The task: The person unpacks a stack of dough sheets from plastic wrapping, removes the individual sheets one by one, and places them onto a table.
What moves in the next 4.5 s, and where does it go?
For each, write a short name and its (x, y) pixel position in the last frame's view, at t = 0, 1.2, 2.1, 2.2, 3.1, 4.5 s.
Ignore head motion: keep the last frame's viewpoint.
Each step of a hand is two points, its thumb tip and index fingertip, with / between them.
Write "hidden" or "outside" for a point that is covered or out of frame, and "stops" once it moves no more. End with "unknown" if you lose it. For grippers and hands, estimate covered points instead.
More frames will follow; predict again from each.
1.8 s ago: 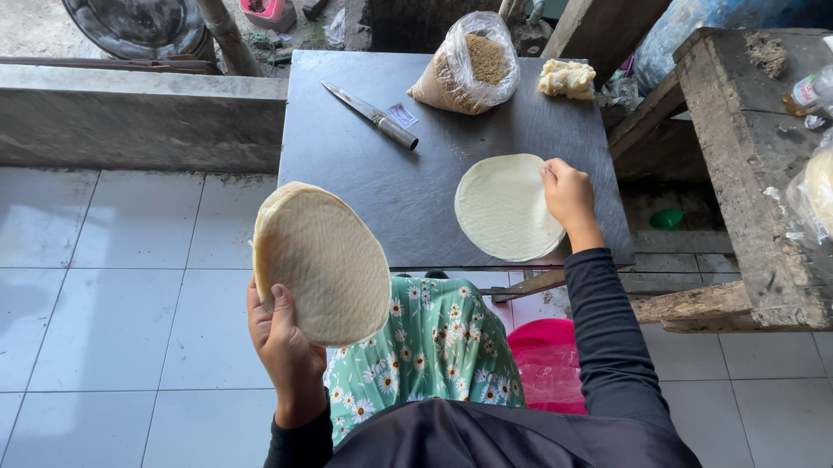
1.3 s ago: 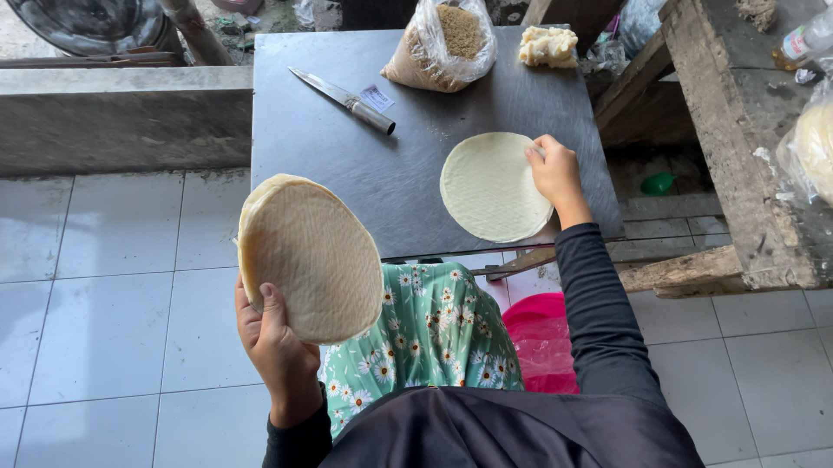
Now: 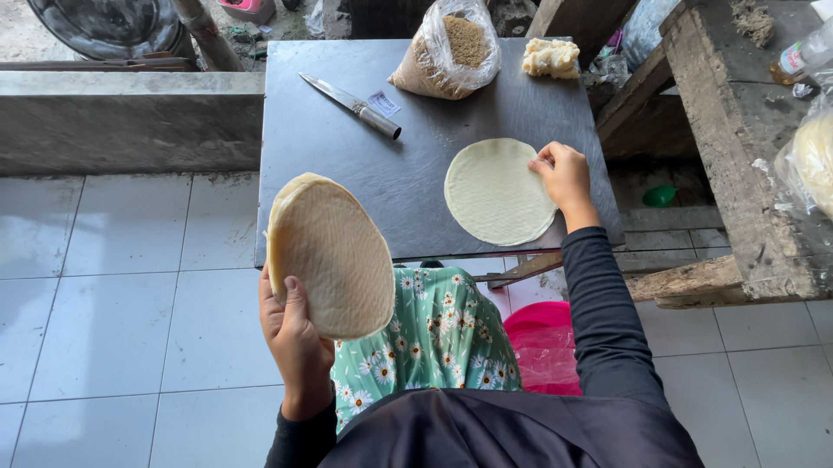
stack of round dough sheets: (329, 257) (438, 248) (430, 250) (431, 251) (420, 248) (388, 275)
left hand: (291, 279)/(284, 249) (438, 294)/(418, 245) (432, 297)/(397, 249) (429, 296)/(391, 248) (434, 295)/(416, 252) (327, 283)/(327, 242)
right hand: (529, 163)/(541, 160) (444, 307)/(451, 282) (463, 282)/(459, 281) (467, 278)/(461, 277) (431, 287)/(431, 280) (546, 218)/(537, 231)

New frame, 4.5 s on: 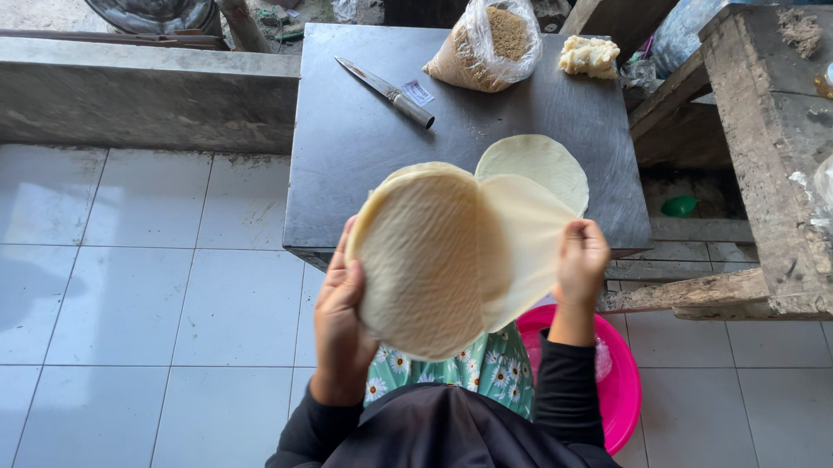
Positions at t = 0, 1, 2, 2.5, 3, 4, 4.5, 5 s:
stack of round dough sheets: (416, 260) (344, 248) (358, 253) (376, 243) (397, 228) (418, 213) (426, 204) (429, 203)
thin round dough sheet: (523, 250) (534, 169) (533, 182) (540, 187) stops
left hand: (357, 262)/(358, 222) (289, 260)/(286, 222) (306, 261)/(302, 223) (327, 247)/(323, 209) (362, 242)/(348, 203) (436, 257)/(373, 202) (441, 272)/(386, 203) (442, 275)/(390, 205)
right hand: (575, 216)/(564, 230) (568, 133)/(564, 126) (566, 154)/(579, 145) unknown

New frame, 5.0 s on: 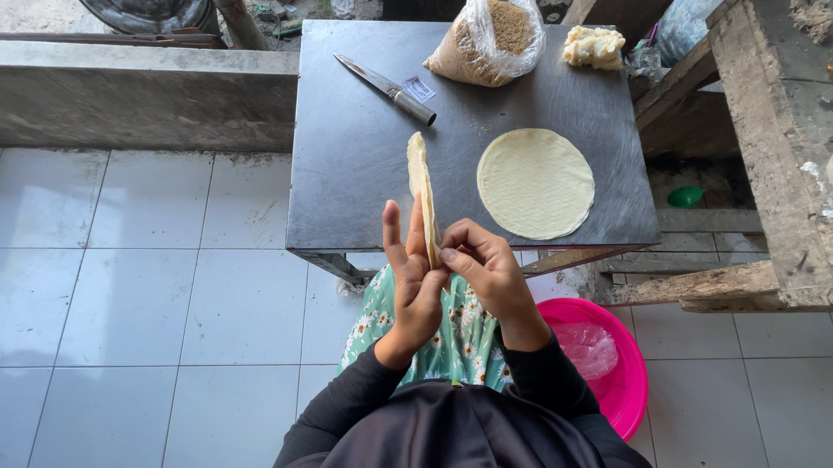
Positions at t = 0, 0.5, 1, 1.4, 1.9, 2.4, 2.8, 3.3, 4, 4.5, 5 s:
stack of round dough sheets: (423, 202) (420, 199) (416, 205) (416, 207) (435, 222) (401, 224) (272, 228) (286, 235) (305, 233) (410, 183) (420, 180)
thin round dough sheet: hidden hidden hidden (443, 216) (458, 232) (535, 220) (665, 200) (513, 164) (525, 178) stops
left hand: (439, 274)/(383, 205) (433, 255)/(381, 205) (426, 254)/(377, 210) (419, 254)/(374, 213) (429, 269)/(390, 224) (333, 250)/(312, 207) (249, 273)/(200, 238) (252, 279)/(199, 246) (274, 275)/(219, 238) (401, 229)/(356, 187) (409, 235)/(384, 189)
right hand: (447, 252)/(443, 252) (441, 254)/(439, 253) (443, 246)/(446, 232) (459, 214)/(458, 218) (466, 198)/(451, 200) (602, 195)/(590, 202) (652, 151)/(647, 150) (567, 127)/(563, 122) (567, 146)/(573, 145) (430, 246)/(433, 215) (436, 252)/(439, 237)

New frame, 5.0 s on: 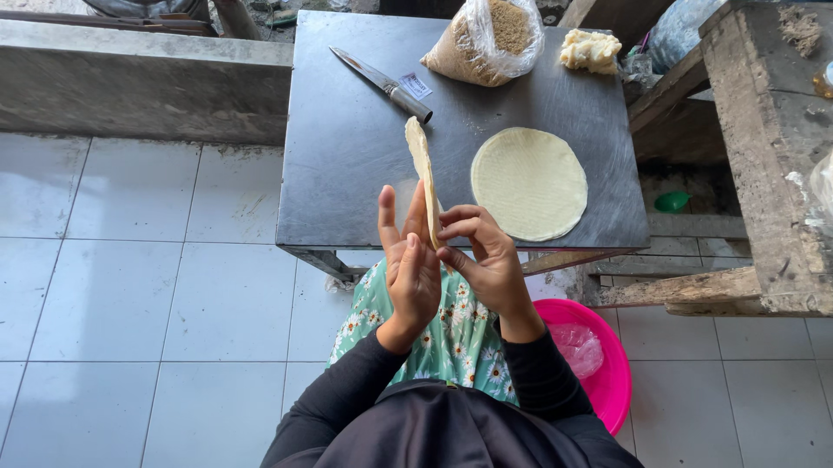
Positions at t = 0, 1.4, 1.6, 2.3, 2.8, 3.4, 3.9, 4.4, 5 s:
stack of round dough sheets: (424, 182) (425, 208) (412, 208) (278, 213) (278, 214) (323, 212) (409, 204) (425, 207) (416, 205)
thin round dough sheet: hidden (450, 206) (526, 176) (565, 147) (521, 184) (523, 185) (531, 186) stops
left hand: (412, 237)/(388, 189) (410, 236)/(378, 197) (345, 239)/(314, 202) (233, 255)/(190, 230) (244, 253)/(199, 230) (293, 244)/(250, 214) (391, 228)/(360, 190) (417, 249)/(395, 210) (411, 240)/(387, 208)
right hand: (438, 254)/(442, 239) (467, 192)/(465, 196) (572, 162)/(560, 175) (629, 117)/(617, 105) (562, 159)/(568, 157) (561, 160)/(574, 158) (501, 205)/(516, 179) (424, 278)/(436, 221) (445, 251)/(439, 239)

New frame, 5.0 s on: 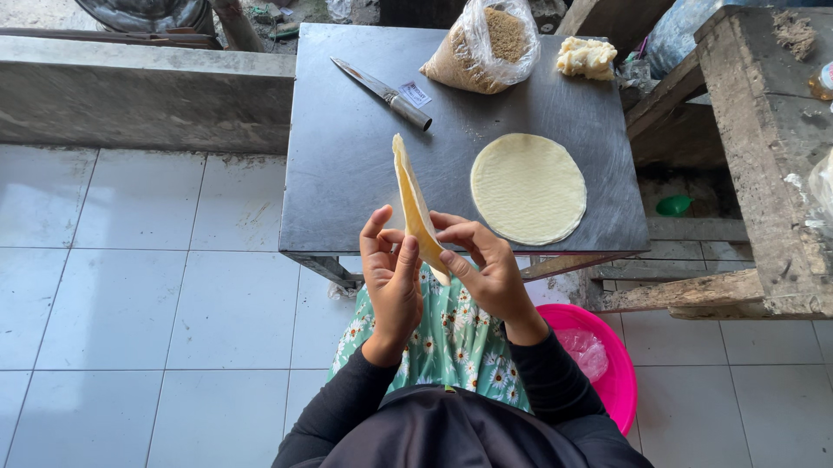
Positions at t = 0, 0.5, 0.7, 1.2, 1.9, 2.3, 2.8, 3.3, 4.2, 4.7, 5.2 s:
stack of round dough sheets: (415, 208) (415, 203) (412, 199) (415, 200) (419, 203) (436, 214) (426, 199) (429, 201) (415, 209) (393, 225) (420, 218)
thin round dough sheet: hidden hidden hidden hidden hidden hidden hidden hidden hidden (424, 221) (442, 215)
left hand: (410, 242)/(387, 211) (425, 248)/(389, 207) (421, 247)/(387, 208) (416, 245)/(389, 210) (422, 247)/(396, 211) (437, 247)/(411, 204) (431, 253)/(400, 205) (456, 271)/(417, 232) (425, 252)/(388, 215) (399, 248)/(365, 217) (425, 253)/(380, 219)
right hand: (444, 253)/(437, 241) (441, 258)/(433, 245) (433, 271)/(431, 254) (431, 261)/(432, 252) (444, 246)/(440, 234) (461, 225)/(454, 214) (454, 258)/(452, 225) (454, 249)/(454, 233) (432, 255)/(428, 252) (455, 228)/(445, 225) (448, 210)/(435, 217)

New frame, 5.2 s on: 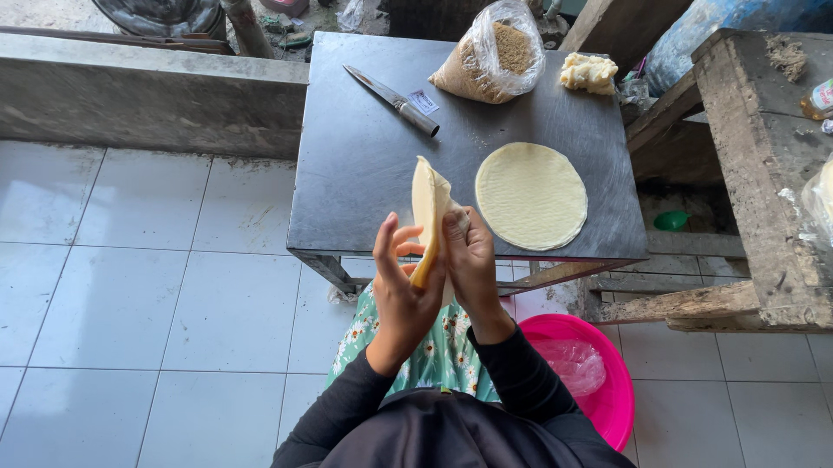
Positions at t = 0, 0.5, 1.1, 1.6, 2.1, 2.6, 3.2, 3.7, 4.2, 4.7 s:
stack of round dough sheets: (427, 221) (402, 236) (276, 242) (309, 238) (325, 236) (336, 235) (367, 232) (426, 210) (440, 214) (430, 216)
thin round dough sheet: (449, 218) (475, 223) (671, 206) (522, 174) (524, 197) (527, 199) stops
left hand: (431, 255)/(389, 221) (357, 235)/(340, 203) (254, 246)/(222, 224) (272, 246)/(240, 222) (290, 246)/(256, 220) (304, 243)/(268, 215) (341, 238)/(315, 204) (419, 250)/(407, 216) (425, 246)/(414, 212) (429, 249)/(410, 213)
right hand: (453, 214)/(441, 221) (517, 195)/(508, 200) (699, 164)/(690, 158) (580, 129)/(574, 126) (563, 171)/(571, 175) (564, 178)/(578, 178) (525, 198)/(537, 183) (428, 277)/(445, 234) (444, 272)/(453, 244) (430, 273)/(443, 245)

